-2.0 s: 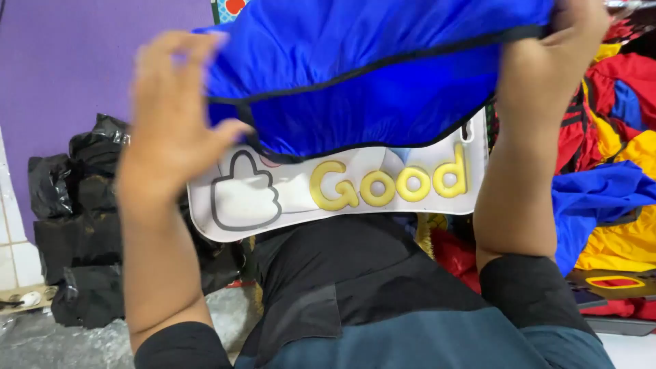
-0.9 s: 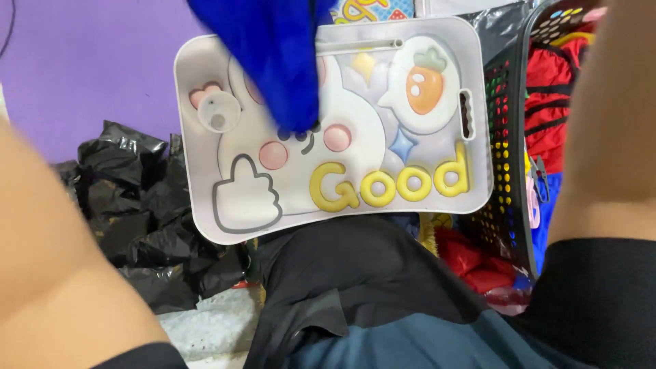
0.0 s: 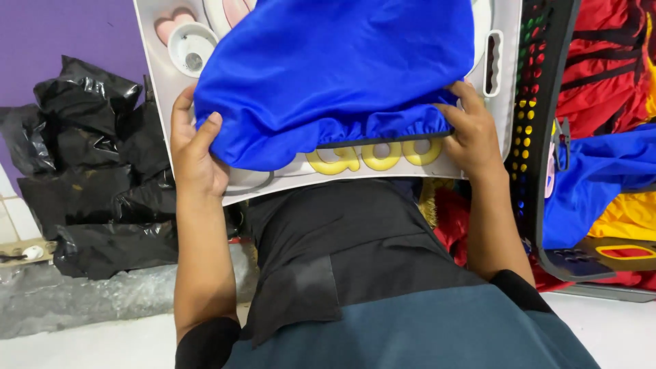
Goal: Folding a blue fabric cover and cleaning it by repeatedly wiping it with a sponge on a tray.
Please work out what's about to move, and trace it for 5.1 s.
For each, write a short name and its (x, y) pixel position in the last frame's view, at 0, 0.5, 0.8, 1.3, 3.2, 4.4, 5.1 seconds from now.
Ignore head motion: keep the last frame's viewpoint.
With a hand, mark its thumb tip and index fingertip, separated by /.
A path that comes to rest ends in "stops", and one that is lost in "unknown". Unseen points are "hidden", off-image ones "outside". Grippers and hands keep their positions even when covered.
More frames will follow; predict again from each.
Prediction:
blue fabric cover with black trim: (343, 72) (350, 81) (348, 64) (322, 60) (314, 60) (319, 75) (327, 72)
green sponge: hidden hidden hidden hidden (341, 141) (403, 65) (365, 27)
left hand: (213, 113)/(192, 90) (218, 110)/(221, 113) (283, 89)/(293, 73) (304, 45)/(288, 4) (335, 175)/(337, 164) (301, 157)/(302, 147) (302, 175)/(310, 162)
right hand: (434, 115)/(425, 106) (399, 149)/(393, 131) (379, 152)/(388, 127) (397, 133)/(393, 134) (371, 123)/(364, 117) (395, 78)/(410, 59) (371, 43)/(362, 38)

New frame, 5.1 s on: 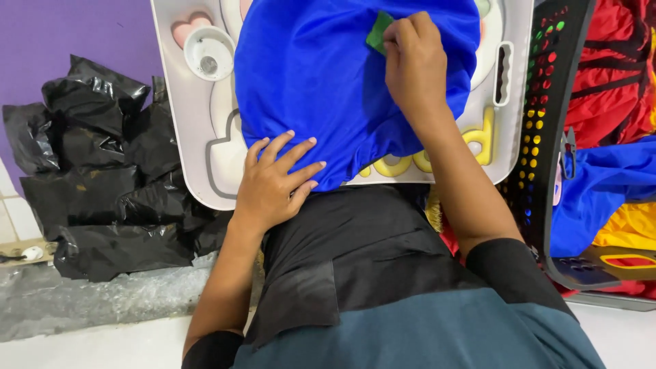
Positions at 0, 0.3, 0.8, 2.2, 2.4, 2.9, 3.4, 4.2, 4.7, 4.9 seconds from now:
blue fabric cover with black trim: (343, 77) (364, 58) (361, 69) (353, 63) (360, 60) (360, 63) (365, 65) (376, 56) (379, 60) (363, 67)
green sponge: (382, 34) (295, 75) (402, 104) (392, 58) (413, 68) (413, 85) (426, 106) (358, 73) (320, 86) (406, 54)
left hand: (315, 179)/(323, 165) (314, 183)/(322, 171) (316, 115)/(323, 90) (335, 160)/(344, 141) (246, 64)/(236, 53) (261, 71)/(245, 59) (270, 116)/(276, 84) (319, 153)/(335, 129) (313, 158)/(328, 138) (308, 165)/(316, 145)
right hand: (387, 50)/(379, 45) (317, 87)/(310, 84) (403, 115)/(404, 111) (396, 75)/(394, 70) (417, 84)/(416, 76) (418, 98)/(416, 93) (429, 118)/(428, 112) (380, 95)/(370, 84) (348, 88)/(348, 91) (409, 72)/(409, 75)

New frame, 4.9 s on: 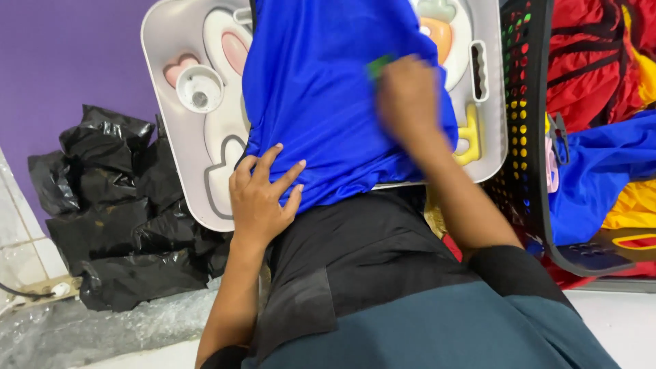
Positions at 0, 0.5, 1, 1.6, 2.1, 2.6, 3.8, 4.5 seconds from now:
blue fabric cover with black trim: (338, 87) (334, 100) (335, 92) (333, 83) (327, 83) (332, 84) (322, 105) (319, 119)
green sponge: (379, 70) (419, 79) (298, 120) (281, 103) (272, 111) (265, 109) (403, 51) (421, 105)
left hand: (298, 183)/(304, 164) (306, 148)/(306, 113) (313, 161)/(298, 131) (309, 169)/(303, 135) (309, 170)/(302, 139) (310, 176)/(306, 153) (246, 65)/(236, 47) (234, 126)/(226, 98)
right hand: (384, 85)/(385, 88) (420, 90)/(420, 84) (312, 124)/(308, 122) (308, 115)/(292, 101) (299, 121)/(284, 106) (297, 112)/(278, 108) (389, 61)/(412, 41) (407, 114)/(425, 93)

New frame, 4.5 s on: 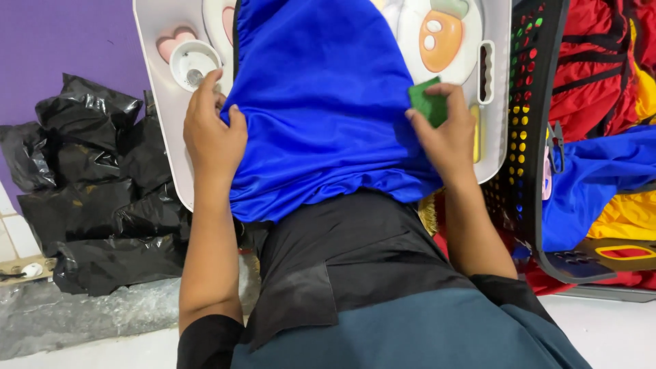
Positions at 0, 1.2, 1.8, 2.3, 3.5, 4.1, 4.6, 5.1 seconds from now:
blue fabric cover with black trim: (323, 108) (324, 99) (320, 94) (327, 95) (329, 98) (331, 75) (330, 69) (326, 87)
green sponge: (428, 101) (402, 33) (419, 52) (428, 60) (402, 37) (308, 119) (318, 121) (337, 64)
left hand: (232, 109)/(225, 77) (267, 74)/(269, 52) (208, 67)/(201, 52) (264, 98)/(271, 69) (314, 162)/(319, 149) (273, 7)/outside outside (310, 146)/(313, 110)
right hand: (412, 110)/(433, 90) (393, 34)/(390, 24) (421, 59)/(404, 43) (413, 57)/(427, 35) (405, 49)/(410, 48) (316, 117)/(321, 113) (322, 118)/(331, 114) (347, 71)/(353, 70)

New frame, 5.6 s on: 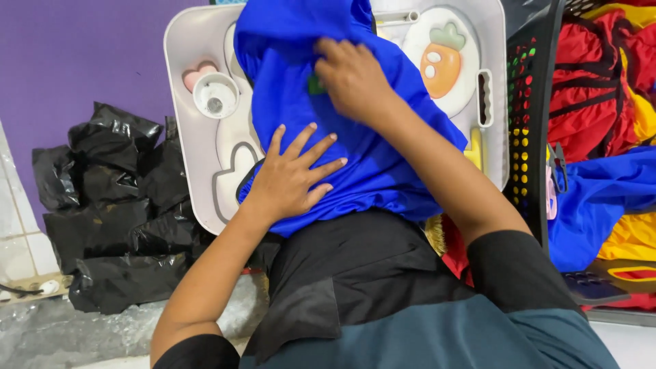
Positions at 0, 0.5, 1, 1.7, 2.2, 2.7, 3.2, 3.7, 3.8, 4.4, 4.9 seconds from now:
blue fabric cover with black trim: (338, 121) (339, 124) (339, 115) (344, 118) (339, 115) (362, 119) (348, 113) (341, 110) (358, 151) (348, 123) (339, 132)
green sponge: (318, 84) (330, 105) (331, 73) (368, 58) (396, 107) (387, 46) (411, 37) (335, 73) (313, 114) (355, 48) (330, 63)
left hand: (331, 187)/(344, 160) (333, 158)/(326, 121) (329, 163)/(329, 131) (298, 88)/(289, 65) (250, 42)/(249, 21) (345, 135)/(362, 101) (350, 156)/(352, 124) (350, 169)/(358, 143) (350, 170)/(356, 148) (325, 142)/(328, 128) (308, 133)/(307, 113)
right hand: (326, 69)/(326, 66) (343, 94)/(350, 92) (343, 81)/(347, 75) (376, 62)/(384, 55) (394, 103)/(402, 102) (384, 41)/(397, 46) (406, 42)/(411, 44) (354, 77)/(347, 74) (329, 104)/(322, 101) (355, 56)/(363, 38) (340, 72)/(336, 70)

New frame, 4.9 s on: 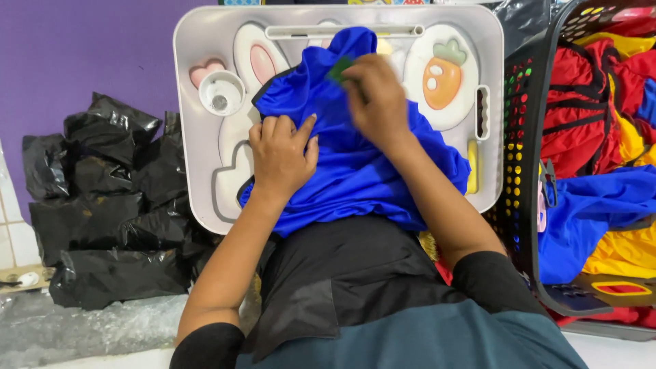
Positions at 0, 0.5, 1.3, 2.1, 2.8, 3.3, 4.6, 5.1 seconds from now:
blue fabric cover with black trim: (343, 138) (345, 149) (349, 134) (350, 134) (312, 120) (322, 111) (350, 86) (372, 65)
green sponge: (342, 71) (296, 89) (386, 14) (434, 73) (487, 152) (488, 163) stops
left hand: (314, 138)/(313, 118) (315, 135)/(307, 113) (301, 127)/(294, 107) (279, 110)/(277, 105) (253, 167)/(233, 164) (279, 173)/(255, 147) (273, 98)/(271, 39) (200, 23)/outside
right hand: (349, 81)/(346, 78) (321, 84)/(307, 82) (393, 27)/(389, 15) (441, 84)/(435, 81) (487, 164)/(485, 160) (349, 198)/(354, 182) (545, 116)/(475, 74) (571, 103)/(571, 89)

